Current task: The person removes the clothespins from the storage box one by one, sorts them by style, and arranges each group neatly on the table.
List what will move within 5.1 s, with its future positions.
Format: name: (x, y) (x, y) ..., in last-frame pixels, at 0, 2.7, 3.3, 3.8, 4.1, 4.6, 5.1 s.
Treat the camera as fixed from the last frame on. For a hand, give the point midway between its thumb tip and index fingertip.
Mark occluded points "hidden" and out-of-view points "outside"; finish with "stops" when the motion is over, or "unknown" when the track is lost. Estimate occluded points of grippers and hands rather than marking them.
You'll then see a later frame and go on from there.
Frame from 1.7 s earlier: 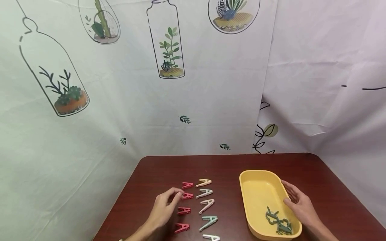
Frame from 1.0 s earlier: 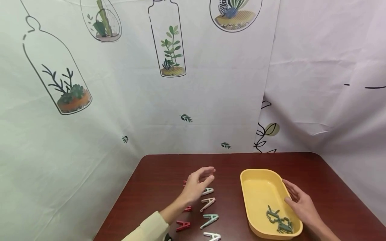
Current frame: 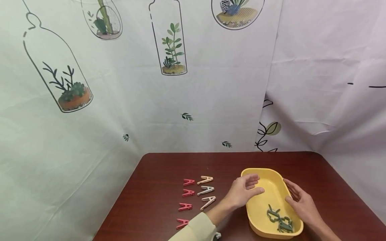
dark green plant clip: (274, 214) (275, 223) (275, 221) (278, 214) (279, 209) (279, 202) (278, 198)
left hand: (261, 184) (277, 217) (278, 212) (277, 204) (276, 200) (275, 195) (271, 190)

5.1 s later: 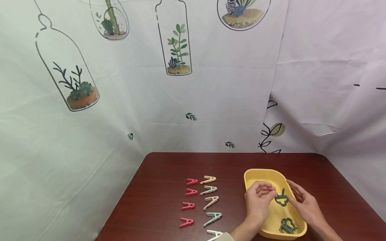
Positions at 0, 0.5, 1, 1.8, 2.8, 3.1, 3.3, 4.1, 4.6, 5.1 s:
dark green plant clip: (282, 199) (274, 190) (252, 177) (203, 167) (178, 179) stops
left hand: (275, 191) (265, 183) (243, 173) (193, 166) (168, 178) (167, 180) (167, 181) (166, 175) (170, 167) (192, 161)

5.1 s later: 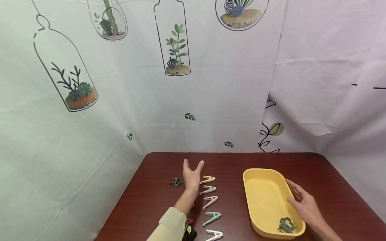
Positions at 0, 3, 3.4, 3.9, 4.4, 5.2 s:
dark green plant clip: (286, 227) (286, 227) (289, 226) (290, 225) (289, 222) (265, 196)

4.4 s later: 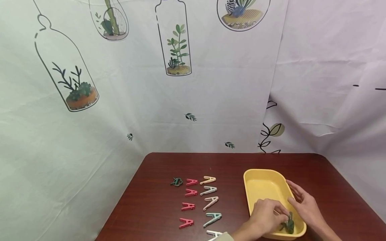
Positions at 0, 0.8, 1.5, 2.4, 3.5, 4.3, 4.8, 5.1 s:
dark green plant clip: (290, 223) (266, 197) (224, 175) (181, 182) (174, 196) stops
left hand: (290, 219) (262, 194) (217, 174) (173, 185) (165, 200) (173, 171) (197, 160) (218, 162)

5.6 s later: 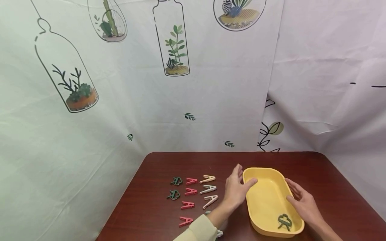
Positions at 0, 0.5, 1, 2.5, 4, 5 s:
dark green plant clip: (285, 222) (285, 222) (285, 222) (289, 226) (283, 206) (231, 179)
left hand: (247, 172) (271, 192) (281, 211) (290, 225) (282, 203) (228, 177)

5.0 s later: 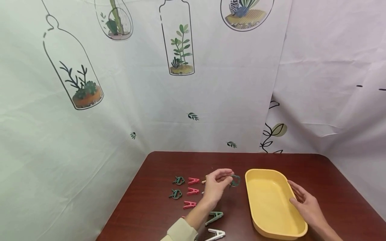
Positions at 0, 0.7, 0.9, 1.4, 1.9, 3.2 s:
dark green plant clip: (234, 180) (191, 191) (182, 196) (173, 205) (172, 211) (172, 211)
left hand: (231, 177) (186, 186) (178, 191) (170, 202) (170, 208) (166, 198)

